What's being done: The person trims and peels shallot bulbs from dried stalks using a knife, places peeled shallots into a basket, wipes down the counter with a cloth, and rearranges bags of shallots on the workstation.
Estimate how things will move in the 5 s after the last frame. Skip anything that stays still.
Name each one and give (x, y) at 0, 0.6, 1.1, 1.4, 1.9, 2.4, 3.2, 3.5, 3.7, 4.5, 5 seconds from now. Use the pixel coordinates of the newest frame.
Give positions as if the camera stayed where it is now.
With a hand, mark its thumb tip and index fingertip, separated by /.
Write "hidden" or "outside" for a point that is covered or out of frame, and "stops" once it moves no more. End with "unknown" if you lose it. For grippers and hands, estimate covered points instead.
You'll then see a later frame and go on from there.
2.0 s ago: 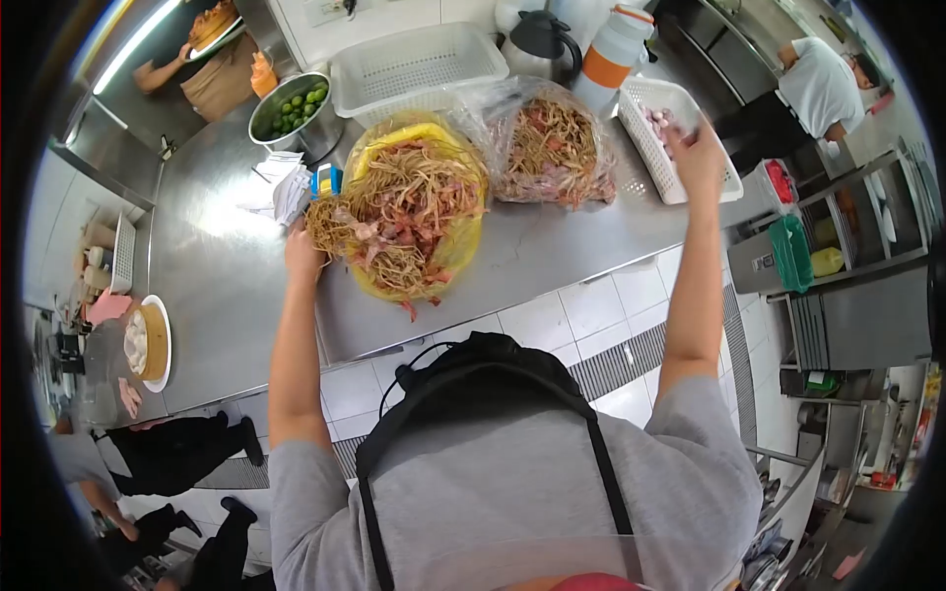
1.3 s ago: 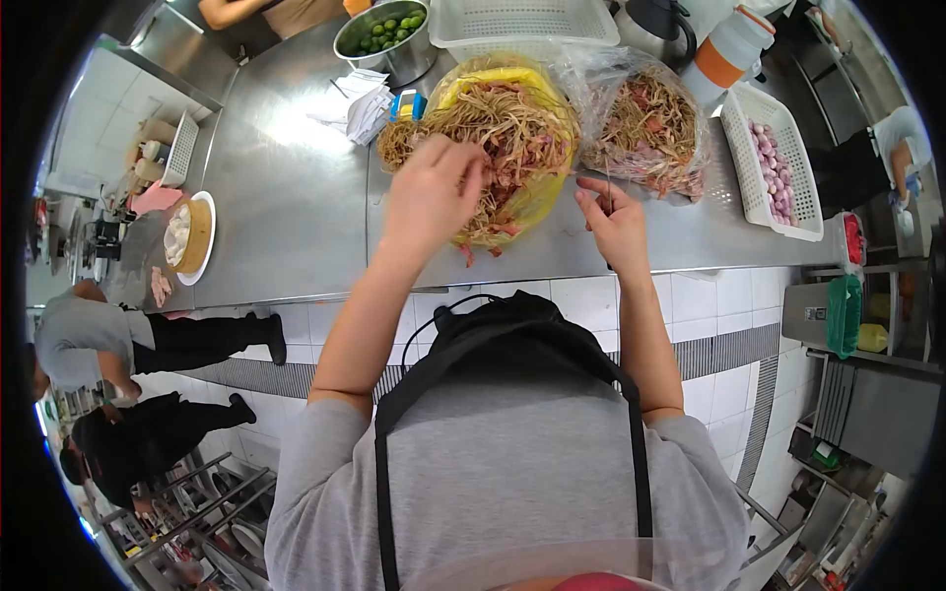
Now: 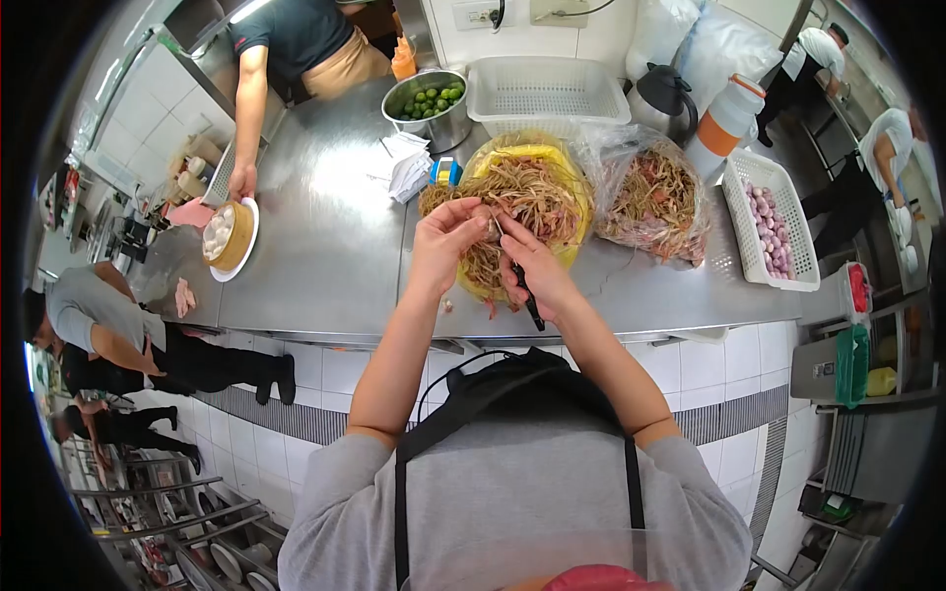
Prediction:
black-handled paring knife: (522, 281) (527, 268) (543, 253) (532, 261) (518, 267) (512, 259) (510, 251) (509, 256) (512, 255) (540, 251) (538, 252)
shallot bulb: (489, 225) (484, 214) (504, 198) (504, 209) (479, 208) (486, 209) (469, 209) (472, 209) (472, 212) (467, 210) (450, 209)
left hand: (480, 215)/(478, 198) (468, 203)/(485, 191) (480, 209)/(482, 191) (490, 208)/(492, 194) (466, 204)/(470, 184) (487, 215)/(483, 191) (467, 214)/(466, 189) (469, 211)/(469, 190) (469, 214)/(470, 193) (452, 212)/(461, 189) (439, 214)/(444, 189)
right hand: (504, 236)/(497, 215) (516, 215)/(510, 218) (534, 200)/(526, 195) (523, 211)/(510, 207) (505, 228)/(493, 208) (502, 212)/(492, 209) (494, 234)/(483, 202) (497, 236)/(483, 203) (495, 234)/(483, 201) (529, 209)/(520, 186) (521, 212)/(513, 181)

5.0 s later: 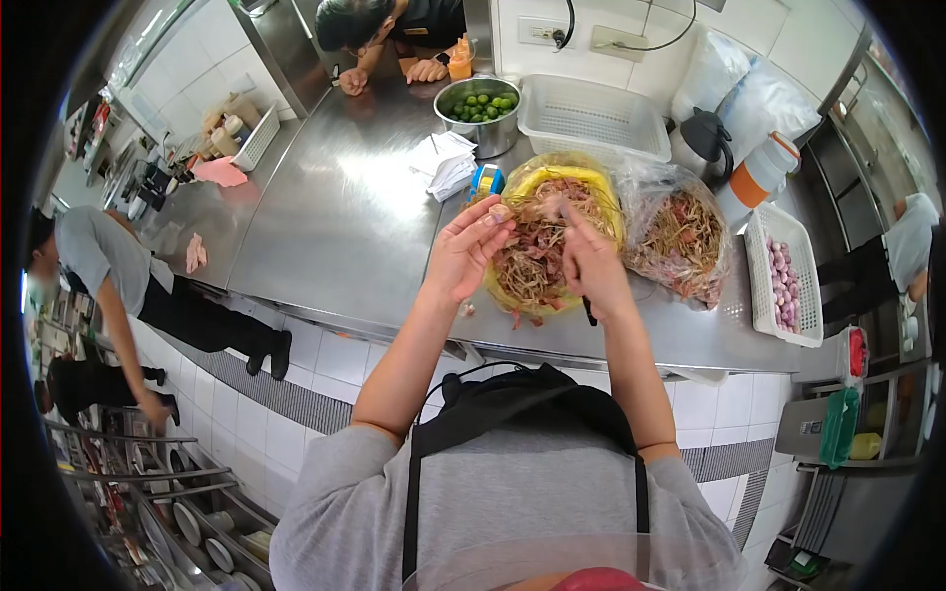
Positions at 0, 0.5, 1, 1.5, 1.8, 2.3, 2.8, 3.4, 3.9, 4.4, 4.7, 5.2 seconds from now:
black-handled paring knife: (576, 270) (542, 268) (547, 270) (555, 268) (559, 265) (547, 263) (545, 264) (562, 268) (569, 235) (572, 259) (580, 251) (665, 287)
shallot bulb: (500, 214) (512, 216) (512, 213) (508, 208) (505, 209) (517, 212) (517, 213) (515, 210) (495, 204) (519, 217) (540, 227) (649, 242)
left hand: (489, 217)/(496, 194) (511, 227)/(508, 199) (508, 220)/(509, 193) (495, 210)/(507, 189) (500, 213)/(505, 189) (511, 215)/(517, 191) (517, 221)/(517, 193) (508, 213)/(515, 189) (487, 210)/(493, 186) (519, 221)/(520, 198) (535, 231)/(547, 210) (543, 242)/(558, 222)
right hand: (568, 229)/(564, 199) (529, 245)/(526, 207) (539, 243)/(533, 209) (547, 230)/(539, 204) (544, 235)/(541, 207) (540, 231)/(532, 204) (532, 238)/(528, 202) (552, 232)/(547, 203) (561, 229)/(565, 195) (542, 230)/(545, 211) (547, 225)/(548, 226) (662, 239)/(659, 233)

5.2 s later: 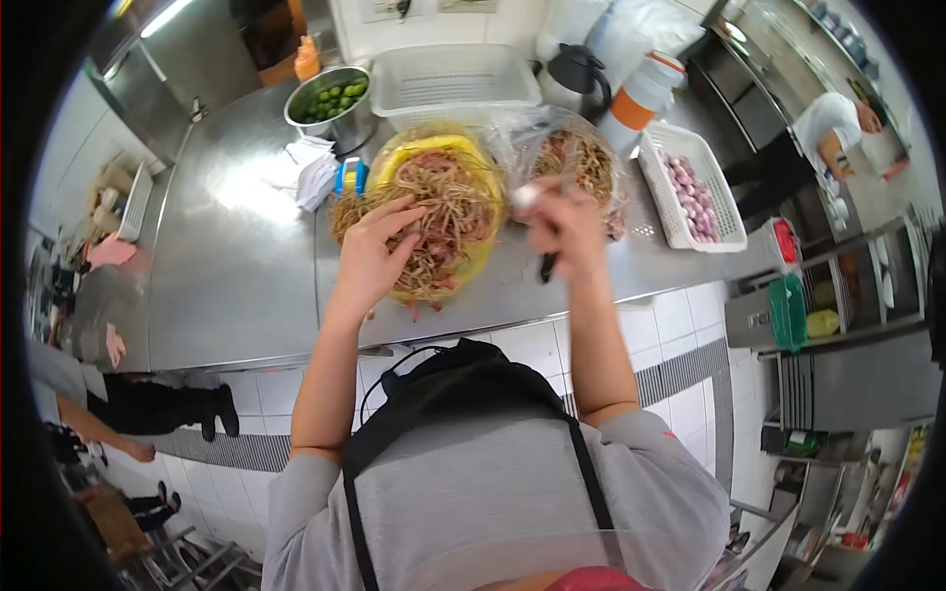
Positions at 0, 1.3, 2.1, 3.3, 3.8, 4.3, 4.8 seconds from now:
black-handled paring knife: (554, 239) (528, 259) (543, 255) (542, 180) (440, 200) (486, 241) (433, 278)
shallot bulb: hidden hidden hidden hidden hidden (427, 188) (391, 216)
clump of dried shallot stalks: (350, 217) (376, 229) (403, 158) (446, 190) (435, 152) (428, 170) (428, 170)
left hand: (412, 228)/(421, 203) (350, 232)/(351, 213) (393, 137)/(406, 109) (421, 174)/(437, 154) (417, 169)/(425, 158) (425, 206)/(425, 167) (382, 218)/(384, 197)
right hand: (538, 190)/(534, 184) (492, 206)/(504, 200) (507, 215)/(518, 207) (509, 177)/(528, 150) (412, 196)/(422, 184) (446, 190)/(457, 181) (413, 239)/(397, 224)

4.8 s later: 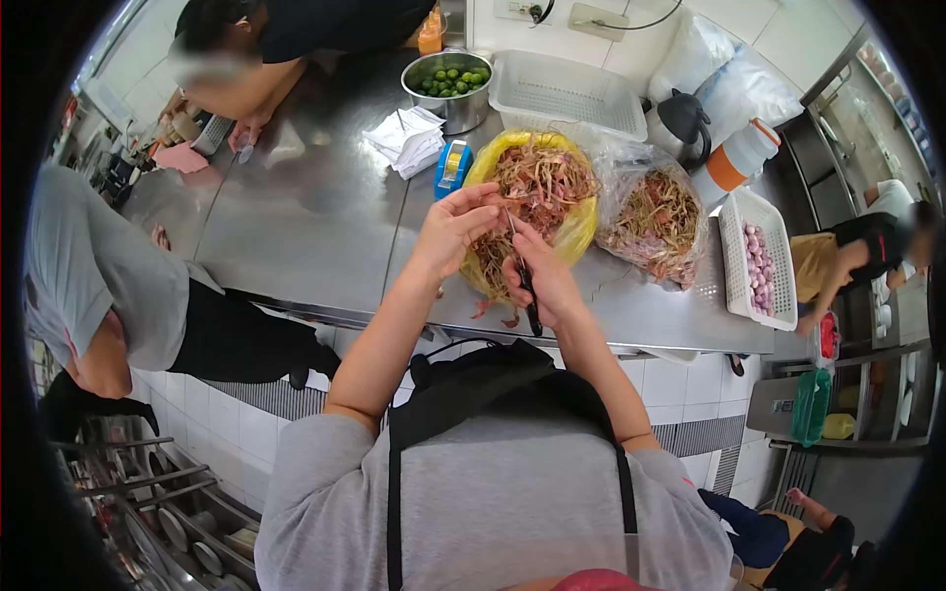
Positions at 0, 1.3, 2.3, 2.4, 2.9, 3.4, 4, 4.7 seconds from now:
black-handled paring knife: (523, 275) (547, 247) (528, 245) (533, 250) (540, 243) (547, 251) (541, 255) (527, 230)
shallot bulb: (498, 205) (493, 193) (506, 194) (505, 191) (513, 194) (511, 189) (511, 188) (492, 190)
left hand: (491, 204)/(496, 185) (480, 192)/(485, 173) (496, 198)/(500, 179) (496, 194)/(500, 172) (511, 196)/(514, 174) (504, 189)/(511, 168) (504, 187)/(510, 168) (487, 189)/(490, 170)
right hand: (517, 233)/(502, 214) (554, 199)/(547, 202) (534, 203)/(521, 202) (528, 208)/(515, 192) (530, 222)/(525, 185) (544, 214)/(541, 183) (539, 212)/(532, 182) (526, 223)/(527, 187)

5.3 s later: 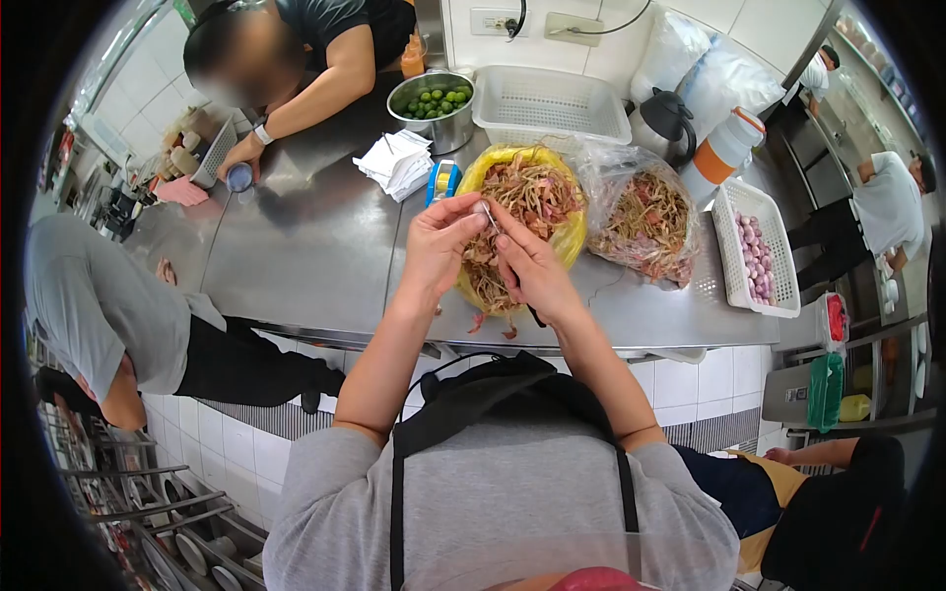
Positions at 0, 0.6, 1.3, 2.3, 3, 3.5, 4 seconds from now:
black-handled paring knife: (510, 263) (525, 268) (523, 227) (515, 262) (503, 253) (541, 279) hidden
shallot bulb: (480, 210) (479, 209) (450, 220) (485, 211) (480, 212) (463, 207) hidden
left hand: (476, 214)/(476, 193) (460, 210)/(472, 190) (439, 218)/(450, 198) (485, 220)/(483, 196) (478, 218)/(476, 196) (451, 211)/(457, 185) (797, 225)/(802, 197)
right hand: (499, 236)/(489, 202) (514, 234)/(501, 205) (517, 221)/(511, 190) (500, 232)/(491, 201) (488, 236)/(487, 198) (505, 221)/(505, 181) (520, 237)/(523, 218)

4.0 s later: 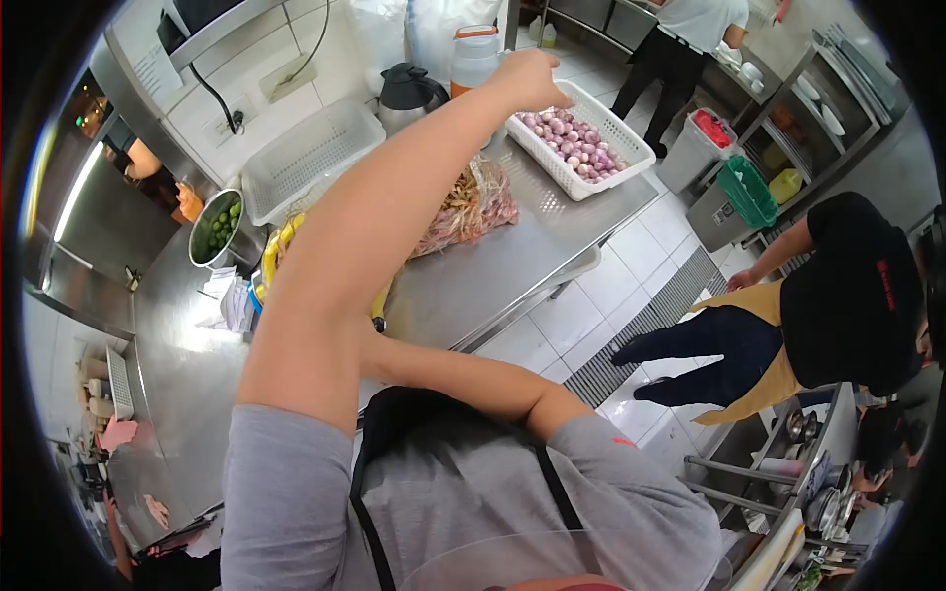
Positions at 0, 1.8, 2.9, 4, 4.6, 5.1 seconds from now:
black-handled paring knife: hidden hidden hidden hidden (520, 289) (406, 318)
yellow plastic bag of shallot stalks and peels: (284, 248) (284, 248) (284, 248) (284, 248) (284, 248) (306, 316)
pink wiping cloth: (157, 511) (164, 506) (181, 438) (445, 400) (465, 269) (430, 303)
left hand: (564, 91)/(555, 60) (156, 498)/(150, 492) (203, 441)/(191, 428) (455, 367)/(454, 351) (474, 279)/(468, 251) (272, 308)/(275, 311)
right hand: (292, 323)/(290, 304) (245, 468)/(250, 446) (298, 387)/(303, 380) (376, 275)/(382, 251) (490, 262)/(500, 239) (361, 275)/(371, 257)

